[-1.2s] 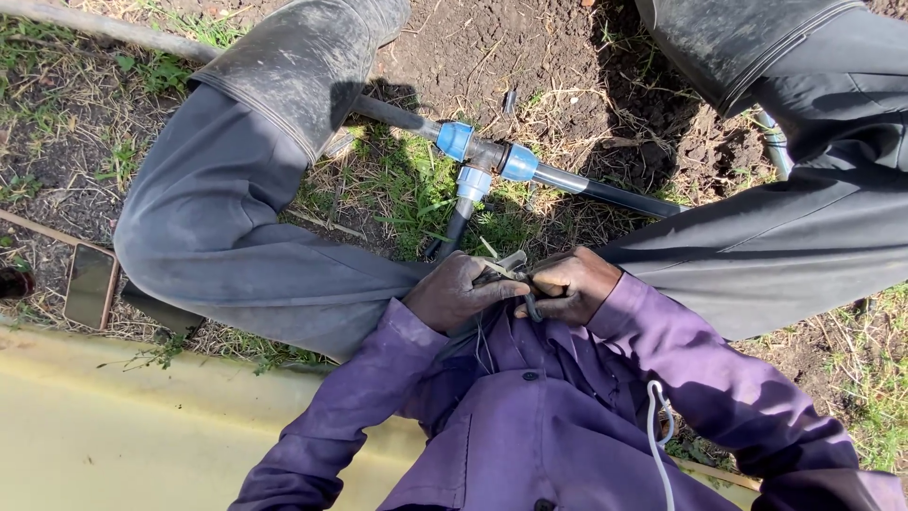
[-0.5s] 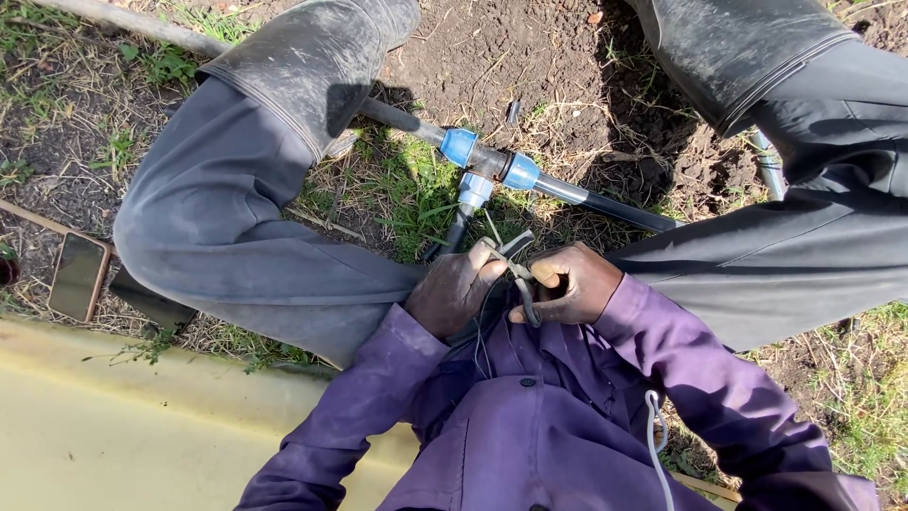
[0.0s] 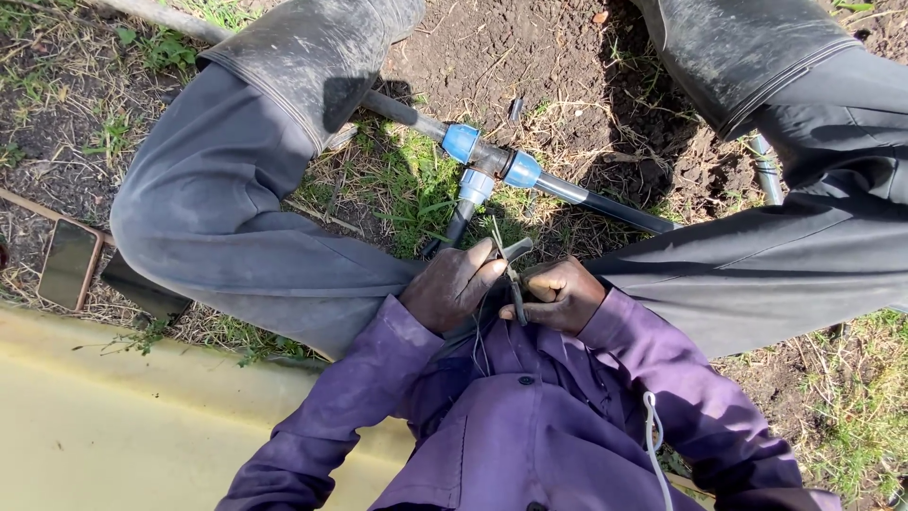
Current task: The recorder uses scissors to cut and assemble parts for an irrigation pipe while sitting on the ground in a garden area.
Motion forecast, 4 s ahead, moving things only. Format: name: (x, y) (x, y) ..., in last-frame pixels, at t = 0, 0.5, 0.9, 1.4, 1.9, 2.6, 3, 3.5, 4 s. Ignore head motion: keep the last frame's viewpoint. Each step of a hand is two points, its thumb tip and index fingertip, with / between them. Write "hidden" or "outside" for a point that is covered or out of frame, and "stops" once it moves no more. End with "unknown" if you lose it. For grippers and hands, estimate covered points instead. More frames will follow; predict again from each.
grey-handled scissors: (511, 273) (509, 276) (507, 269) (520, 254) (522, 245) (538, 244) (544, 237) (539, 241) (504, 242)
short grey pipe piece: (509, 254) (512, 260) (495, 248) (473, 232) (456, 214) (471, 216) (489, 200) (445, 186) (411, 182)
left hand: (491, 279)/(498, 266) (503, 273)/(493, 277) (492, 261)/(483, 274) (464, 227)/(483, 247) (457, 217)/(479, 204) (465, 208)/(485, 190) (484, 216)/(491, 198) (445, 211)/(442, 186) (441, 214)/(435, 194)
right hand: (508, 319)/(564, 295) (509, 326)/(565, 291) (510, 316)/(563, 289) (511, 298)/(535, 292) (516, 288)/(544, 277) (531, 274)/(552, 280) (540, 271)/(560, 275) (530, 273)/(551, 277) (496, 269)/(520, 255)

